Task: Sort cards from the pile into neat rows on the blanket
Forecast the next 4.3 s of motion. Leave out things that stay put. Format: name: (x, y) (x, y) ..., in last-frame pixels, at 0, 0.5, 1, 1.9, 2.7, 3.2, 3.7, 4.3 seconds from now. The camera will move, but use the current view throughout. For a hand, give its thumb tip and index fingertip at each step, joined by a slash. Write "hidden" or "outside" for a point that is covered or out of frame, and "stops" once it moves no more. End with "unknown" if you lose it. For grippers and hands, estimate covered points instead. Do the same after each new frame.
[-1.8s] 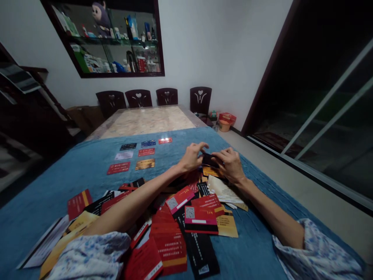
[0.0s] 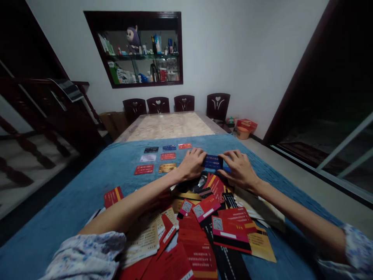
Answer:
dark blue card: (213, 163) (189, 153) (174, 147) (169, 147) stops
left hand: (201, 167)/(207, 157) (181, 160)/(185, 150) (167, 154)/(170, 147) (164, 152)/(166, 150) (163, 153)/(165, 151) (163, 152)/(165, 149) (167, 148)/(169, 145) (186, 165)/(190, 163)
right hand: (219, 168)/(218, 157) (195, 160)/(194, 150) (180, 153)/(180, 147) (175, 151)/(174, 148) (176, 151)/(174, 148) (183, 148)/(179, 146) (200, 150)/(196, 149) (214, 167)/(210, 167)

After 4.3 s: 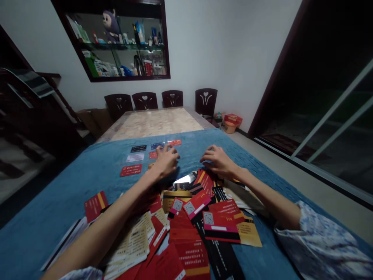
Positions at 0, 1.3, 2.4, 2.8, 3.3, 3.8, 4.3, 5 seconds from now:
red card with pale lettering: (203, 180) (202, 175) (201, 165) (202, 163) (208, 167) (202, 168) (200, 170) (197, 167)
left hand: (175, 163)/(180, 161) (194, 178)/(198, 181) (190, 166)/(195, 165) (192, 168)/(198, 167) (192, 162)/(199, 160) (193, 172)/(202, 165) (188, 169)/(192, 165) (187, 173)/(191, 164)
right hand: (204, 163)/(200, 163) (205, 179)/(200, 171) (209, 169)/(207, 170) (213, 165)/(209, 164) (216, 163)/(209, 162) (208, 169)/(202, 167) (205, 176)/(199, 164) (203, 173)/(199, 160)

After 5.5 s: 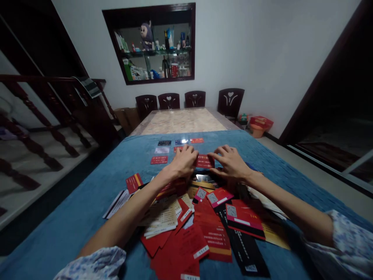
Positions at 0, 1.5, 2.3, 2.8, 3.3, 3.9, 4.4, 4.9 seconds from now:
red card with pale lettering: (203, 161) (158, 160) (159, 160) stops
left hand: (193, 166)/(197, 160) (149, 165)/(155, 162) (150, 166)/(157, 159) (149, 168)/(157, 160) (148, 166)/(156, 156) (169, 162)/(176, 159) (208, 177)/(210, 176) (244, 180)/(248, 178)
right hand: (210, 168)/(207, 156) (164, 165)/(165, 159) (166, 164)/(167, 159) (163, 163)/(164, 158) (170, 159)/(170, 154) (205, 158)/(204, 159) (241, 165)/(239, 166) (257, 175)/(250, 171)

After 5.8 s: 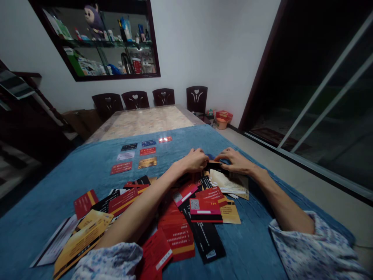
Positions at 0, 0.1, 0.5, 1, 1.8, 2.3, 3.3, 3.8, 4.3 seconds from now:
orange card: (214, 162) (214, 158) (211, 157) (210, 150) (207, 157) (209, 157) (196, 150) (175, 148) (167, 147)
left hand: (204, 163)/(206, 167) (203, 160)/(205, 164) (200, 157)/(204, 160) (199, 156)/(204, 158) (199, 156)/(205, 154) (197, 159)/(203, 152) (186, 156)/(190, 148) (167, 155)/(170, 150) (159, 155)/(161, 150)
right hand: (221, 165)/(214, 162) (220, 161)/(215, 161) (219, 160)/(216, 159) (218, 151)/(216, 151) (210, 154)/(207, 154) (214, 160)/(208, 150) (200, 156)/(200, 146) (182, 153)/(182, 148) (173, 152)/(172, 147)

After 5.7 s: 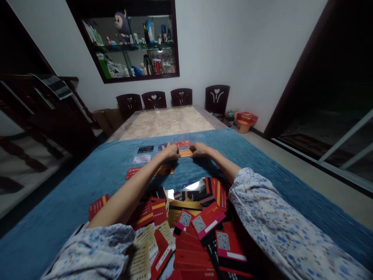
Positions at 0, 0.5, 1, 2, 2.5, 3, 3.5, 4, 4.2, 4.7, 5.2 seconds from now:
dark blue card: (242, 185) (242, 185) (242, 185) (238, 181) (242, 180) (249, 182) (246, 175) (248, 165) (243, 164) (243, 173) (243, 172)
left hand: (177, 159)/(177, 158) (175, 158)/(179, 156) (178, 157)/(180, 155) (223, 177)/(228, 178) (230, 180)/(228, 178) (229, 177)/(223, 180) (226, 166)/(229, 167) (231, 166)/(235, 167) (227, 165)/(232, 164) (221, 170)/(232, 158) (219, 171)/(228, 161)
right hand: (191, 157)/(190, 154) (191, 157)/(190, 153) (204, 157)/(201, 149) (234, 178)/(229, 175) (236, 179)/(232, 173) (237, 180)/(232, 172) (244, 174)/(235, 166) (243, 167)/(236, 164) (244, 165)/(237, 162) (244, 166)/(235, 162) (241, 171)/(235, 158)

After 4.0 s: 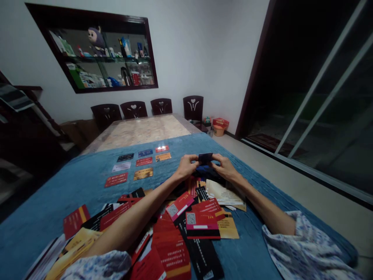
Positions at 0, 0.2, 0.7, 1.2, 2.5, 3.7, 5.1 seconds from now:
dark blue card: (205, 158) (202, 157) (203, 164) (204, 164) (198, 163) (153, 153) (148, 155)
left hand: (200, 163)/(203, 163) (197, 163)/(201, 161) (193, 167)/(201, 156) (192, 168)/(198, 159) (188, 170)/(191, 160) (145, 160)/(147, 152) (139, 161)/(142, 158)
right hand: (209, 162)/(205, 161) (210, 160)/(205, 159) (210, 162)/(204, 160) (209, 166)/(204, 156) (202, 169)/(200, 157) (158, 157)/(157, 150) (154, 156)/(152, 154)

